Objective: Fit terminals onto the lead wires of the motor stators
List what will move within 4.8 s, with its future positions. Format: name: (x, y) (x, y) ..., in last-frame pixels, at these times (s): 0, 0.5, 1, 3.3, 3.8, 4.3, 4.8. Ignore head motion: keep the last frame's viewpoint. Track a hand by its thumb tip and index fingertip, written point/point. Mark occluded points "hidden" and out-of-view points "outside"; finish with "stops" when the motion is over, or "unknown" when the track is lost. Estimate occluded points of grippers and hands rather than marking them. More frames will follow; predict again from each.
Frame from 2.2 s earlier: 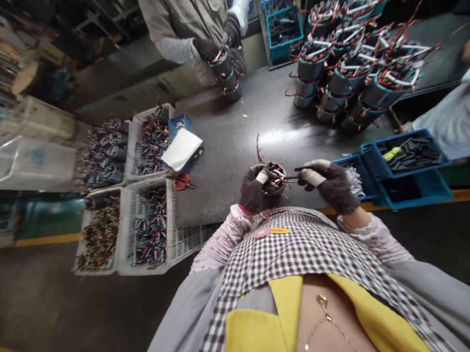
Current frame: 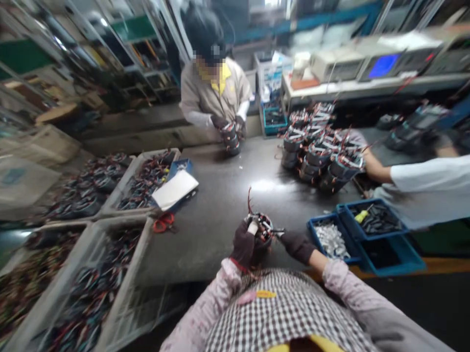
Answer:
left hand: (260, 216)/(261, 225) (269, 219)/(269, 227) (262, 218)/(257, 219) (258, 224)/(256, 219) (258, 223)/(254, 218) (265, 221)/(257, 215) (254, 218)/(246, 214)
right hand: (279, 242)/(271, 242) (277, 233)/(268, 220) (292, 231)/(290, 228) unknown

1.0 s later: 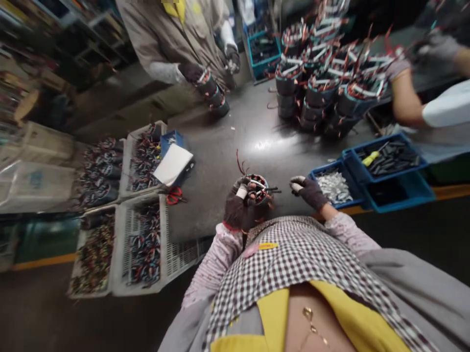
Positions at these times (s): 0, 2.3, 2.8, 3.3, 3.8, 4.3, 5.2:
left hand: (252, 181)/(250, 182) (249, 188)/(249, 183) (249, 187)/(247, 182) (257, 183)/(249, 178) (248, 181)/(241, 178) (235, 180)/(231, 174) (259, 200)/(262, 189)

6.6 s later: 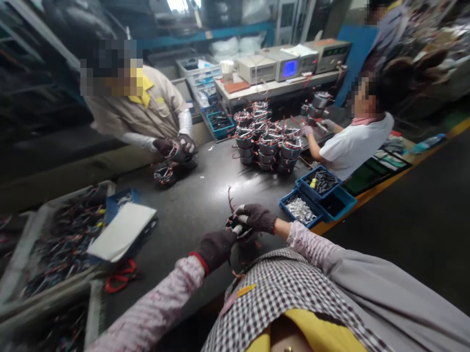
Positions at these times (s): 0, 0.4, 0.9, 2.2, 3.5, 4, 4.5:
motor stator with lead wires: (239, 226) (239, 227) (235, 225) hidden (190, 255) stops
motor stator with lead wires: (243, 247) (243, 247) (243, 247) (243, 247) (242, 232) (237, 230) (244, 231)
left hand: (230, 240)/(239, 236) (222, 236)/(218, 231) (240, 215)/(243, 213) unknown
right hand: (237, 218)/(234, 219) (240, 218)/(237, 218) (236, 223)/(240, 220) (262, 198)/(258, 202) (247, 221)/(250, 216) (237, 227)/(239, 224) (278, 212)/(273, 210)

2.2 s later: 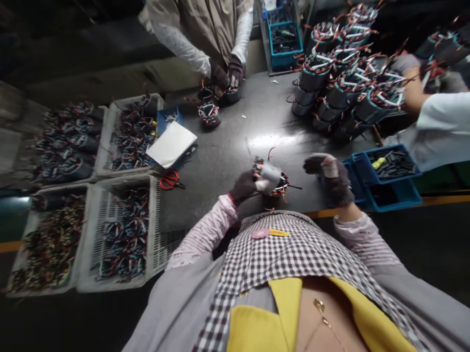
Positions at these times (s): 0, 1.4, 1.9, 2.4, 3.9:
motor stator with lead wires: (277, 188) (273, 185) (280, 179) (276, 184) (237, 166)
motor stator with lead wires: (273, 202) (273, 202) hidden hidden (276, 185)
right hand: (314, 158)/(303, 161) (280, 177)/(282, 174) (276, 178)/(277, 176) (316, 180)/(308, 176) (269, 167)/(270, 173)

